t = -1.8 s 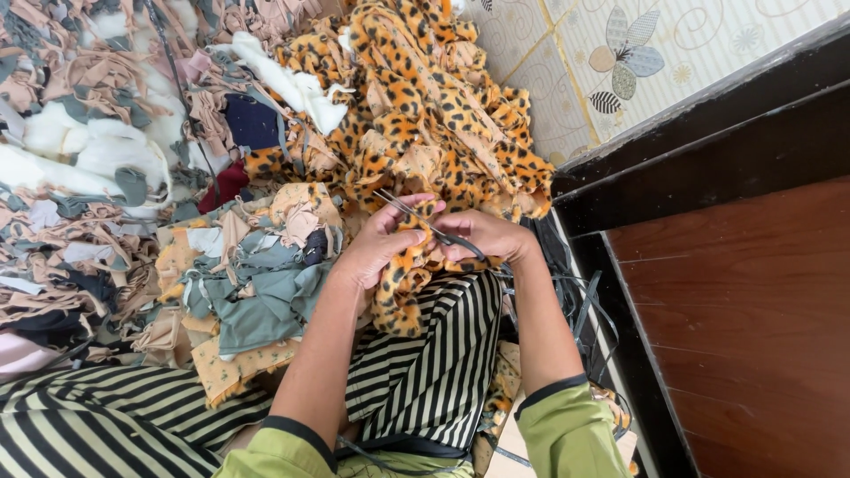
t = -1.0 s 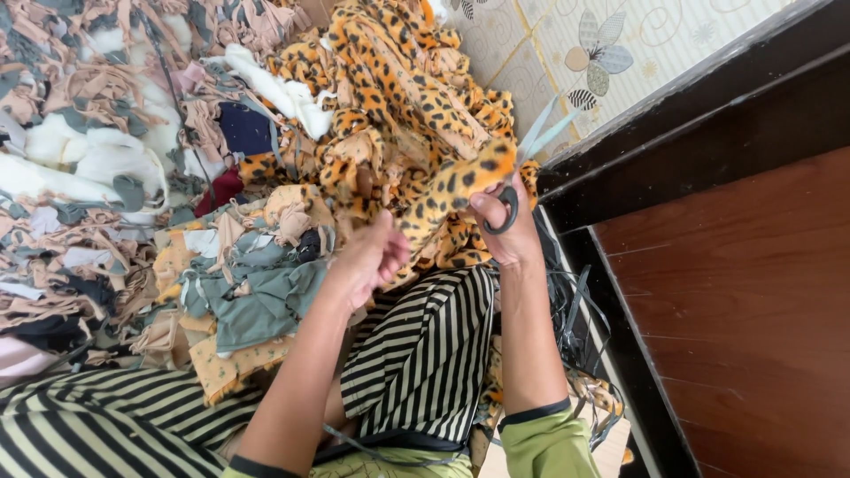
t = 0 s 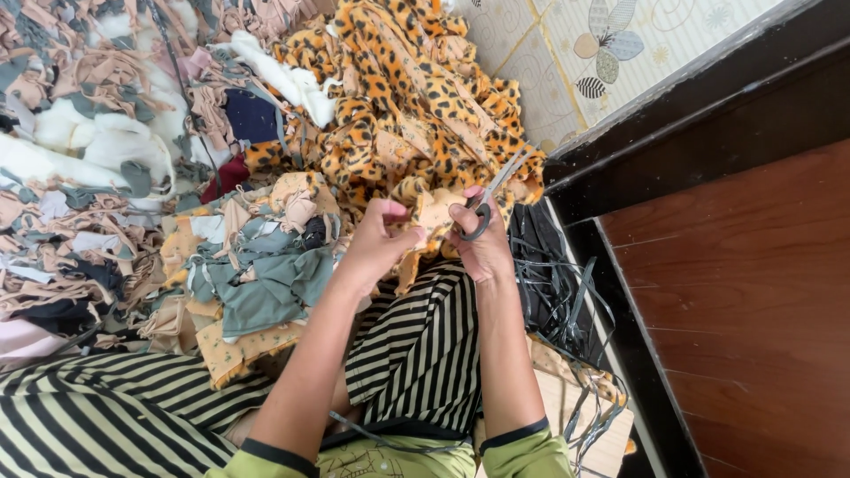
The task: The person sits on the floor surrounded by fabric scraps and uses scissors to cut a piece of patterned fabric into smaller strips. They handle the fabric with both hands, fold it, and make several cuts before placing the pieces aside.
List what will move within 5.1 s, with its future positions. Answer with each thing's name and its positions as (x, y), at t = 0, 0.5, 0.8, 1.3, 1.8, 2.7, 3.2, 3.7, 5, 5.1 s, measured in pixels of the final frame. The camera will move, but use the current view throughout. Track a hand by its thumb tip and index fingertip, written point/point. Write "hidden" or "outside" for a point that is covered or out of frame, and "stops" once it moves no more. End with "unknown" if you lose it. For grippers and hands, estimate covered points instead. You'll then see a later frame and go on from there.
black-handled metal scissors: (486, 197) (484, 176) (472, 208) (465, 246) (467, 271) (452, 288) (428, 288) (424, 287) (455, 239) (463, 235)
orange leopard and floral fabric piece: (430, 223) (423, 236) (414, 238) (410, 259) (399, 255) (392, 265) (402, 284) (399, 289) (425, 295) (424, 296)
left hand: (422, 235)/(404, 214) (416, 235)/(409, 192) (399, 192)/(401, 179) (416, 250)/(365, 222) (398, 257)/(417, 212) (408, 276)/(423, 228) (420, 297)/(439, 255) (419, 296)/(435, 254) (450, 294)/(404, 195) (446, 291)/(404, 201)
right hand: (450, 207)/(465, 195) (445, 193)/(461, 177) (436, 231)/(445, 210) (425, 265)/(441, 247) (461, 314)/(455, 293) (466, 323)/(448, 302) (448, 320)/(425, 306) (432, 325)/(413, 303) (433, 278)/(428, 250) (442, 273)/(441, 245)

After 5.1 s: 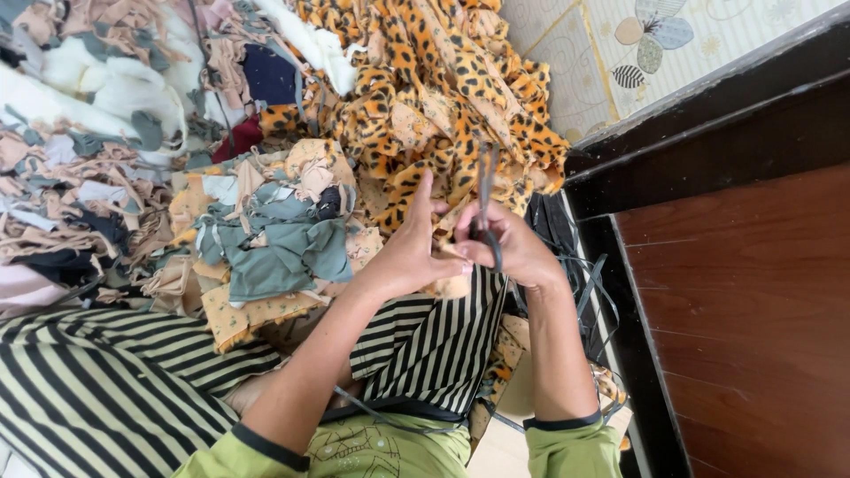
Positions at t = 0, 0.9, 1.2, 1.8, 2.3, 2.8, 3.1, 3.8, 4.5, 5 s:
black-handled metal scissors: (483, 216) (424, 155) (369, 151) (389, 154) (353, 193) (340, 202) (365, 169) (339, 137) (372, 184) (355, 216)
orange leopard and floral fabric piece: (449, 272) (294, 213) (265, 179) (233, 182) (241, 192) (229, 192) (232, 172) stops
left hand: (463, 271)/(427, 176) (222, 201)/(225, 198) (208, 178)/(193, 167) (204, 222)/(165, 208) (214, 254)/(197, 218) (217, 260)/(205, 232) (246, 209)/(248, 179) (330, 223)/(315, 176) (335, 220)/(327, 174) (332, 218)/(324, 179)
right hand: (459, 253)/(459, 225) (381, 177)/(398, 160) (343, 154)/(352, 142) (347, 174)/(367, 160) (366, 224)/(359, 185) (354, 226)/(357, 183) (348, 197)/(360, 159) (325, 161)/(347, 124) (360, 201)/(373, 166) (360, 229)/(354, 194)

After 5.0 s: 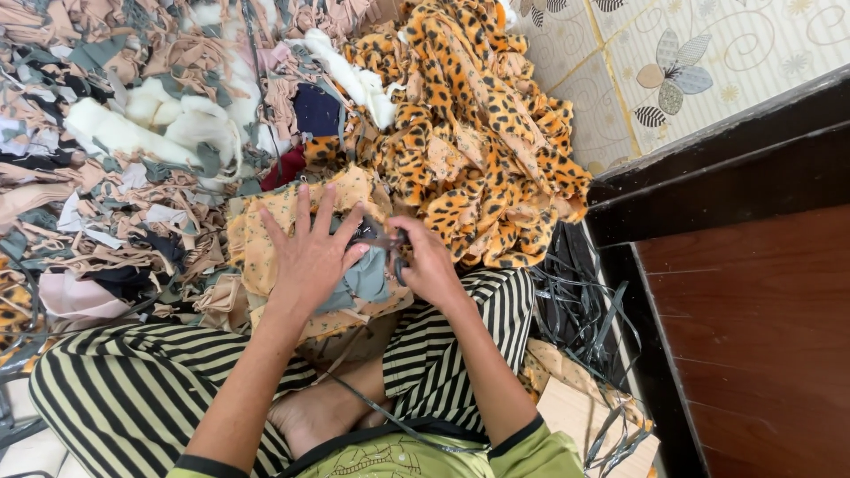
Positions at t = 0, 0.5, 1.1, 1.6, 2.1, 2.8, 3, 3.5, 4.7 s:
black-handled metal scissors: (388, 243) (401, 214) (455, 196) (477, 296) (522, 232) (537, 242) (537, 222) (509, 234) (498, 276)
orange leopard and floral fabric strip: hidden hidden (436, 230) (446, 251) (462, 245) (471, 243) (468, 249) (480, 282) (448, 282)
left hand: (368, 245)/(361, 208) (379, 244)/(367, 217) (443, 246)/(448, 243) (448, 245)/(442, 236) (462, 233)/(442, 247) (468, 231)/(443, 200) (476, 273)/(466, 261) (477, 312)/(468, 311) (445, 236)/(444, 202)
right hand: (392, 255)/(389, 223) (379, 229)/(391, 200) (448, 218)/(466, 184) (458, 327)/(459, 285) (486, 250)/(502, 229) (501, 263)/(513, 241) (503, 240)/(514, 223) (483, 261)/(488, 236) (496, 305)/(483, 287)

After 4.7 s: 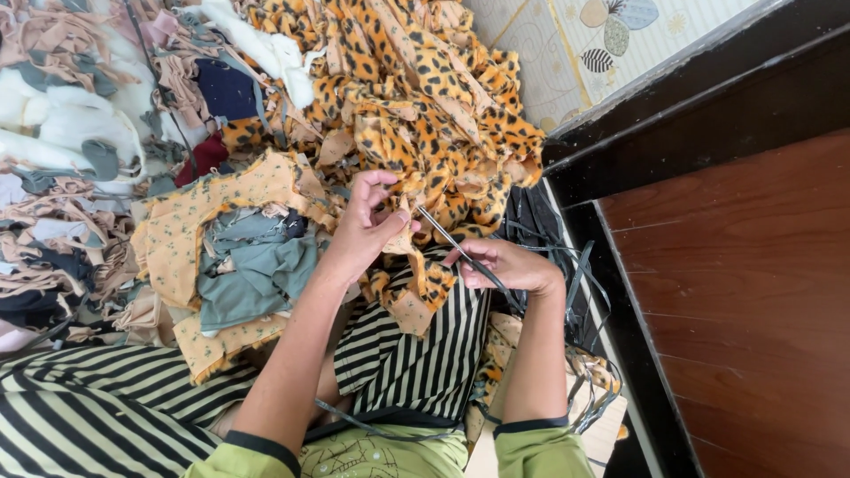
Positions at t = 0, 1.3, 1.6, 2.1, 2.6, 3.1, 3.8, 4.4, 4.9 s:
black-handled metal scissors: (460, 250) (471, 247) (462, 238) (446, 206) (459, 195) (481, 211) (352, 173) (358, 172) (428, 208)
orange leopard and floral fabric strip: (406, 263) (422, 267) (421, 274) (420, 277) (420, 260) (392, 238) (286, 227) (299, 222) (375, 239)
left hand: (398, 214)/(392, 177) (437, 214)/(445, 177) (445, 232)/(462, 199) (449, 226)/(457, 197) (421, 190)/(411, 157) (305, 215)/(297, 197) (161, 233)/(149, 219) (307, 285)/(298, 279) (374, 265)/(368, 228)
right hand: (458, 281)/(446, 263) (472, 282)/(453, 260) (470, 270)/(441, 251) (443, 238)/(440, 231) (428, 228)/(440, 181) (444, 235)/(452, 203) (322, 204)/(337, 175) (323, 212)/(331, 175) (392, 241)/(406, 200)

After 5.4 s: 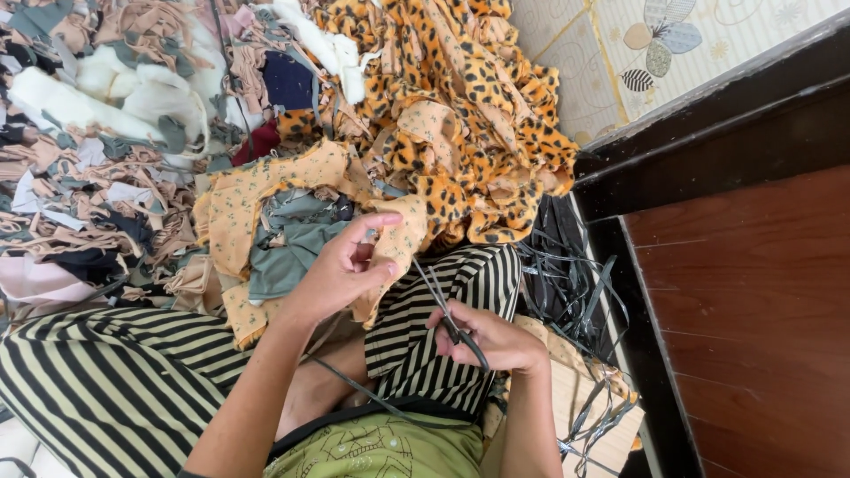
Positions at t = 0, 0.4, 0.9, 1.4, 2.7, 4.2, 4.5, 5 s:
black-handled metal scissors: (445, 312) (432, 306) (416, 290) (413, 289) (417, 288) (422, 288) (433, 295) (450, 303)
orange leopard and floral fabric strip: (396, 242) (395, 241) (403, 249) (410, 262) (414, 266) (412, 251) (405, 242) (405, 237)
left hand: (394, 272)/(402, 215) (385, 268)/(403, 216) (385, 281)/(404, 226) (397, 287)/(419, 232) (405, 288)/(419, 244) (409, 287)/(428, 223) (403, 257)/(402, 206) (395, 276)/(406, 206)
right hand: (448, 356)/(429, 333) (432, 346)/(416, 325) (421, 340)/(404, 316) (403, 329)/(396, 308) (417, 329)/(402, 294) (408, 313)/(408, 312) (423, 335)/(409, 298) (458, 354)/(445, 327)

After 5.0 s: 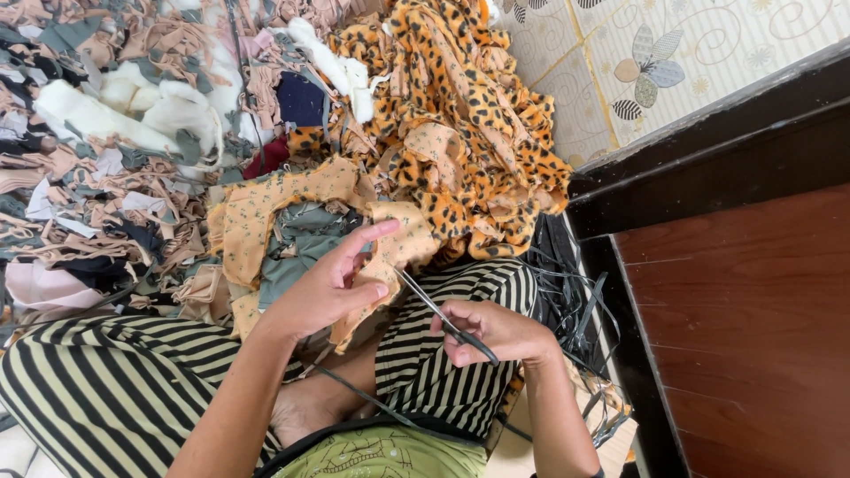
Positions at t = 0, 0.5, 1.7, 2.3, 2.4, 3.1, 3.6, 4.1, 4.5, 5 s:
black-handled metal scissors: (438, 313) (430, 301) (405, 282) (400, 280) (401, 282) (400, 275) (442, 237) (386, 183) (374, 180) (404, 166)
orange leopard and floral fabric strip: (396, 248) (394, 246) (393, 262) (398, 262) (402, 267) (402, 268) (373, 262) (331, 240) (343, 247) (349, 231)
left hand: (385, 286)/(397, 218) (388, 285)/(400, 213) (393, 271)/(404, 238) (388, 282)/(402, 244) (391, 290)/(408, 252) (402, 308)/(406, 251) (360, 321)/(353, 262) (312, 291)/(290, 243) (329, 298)/(326, 250) (349, 284)/(345, 272)
right hand: (445, 363)/(433, 338) (432, 348)/(421, 322) (398, 320)/(386, 286) (388, 319)/(397, 304) (389, 322)/(381, 298) (388, 311)/(382, 271) (398, 261)/(418, 235) (375, 224)/(384, 191) (361, 238)/(371, 192) (365, 198)/(379, 164)

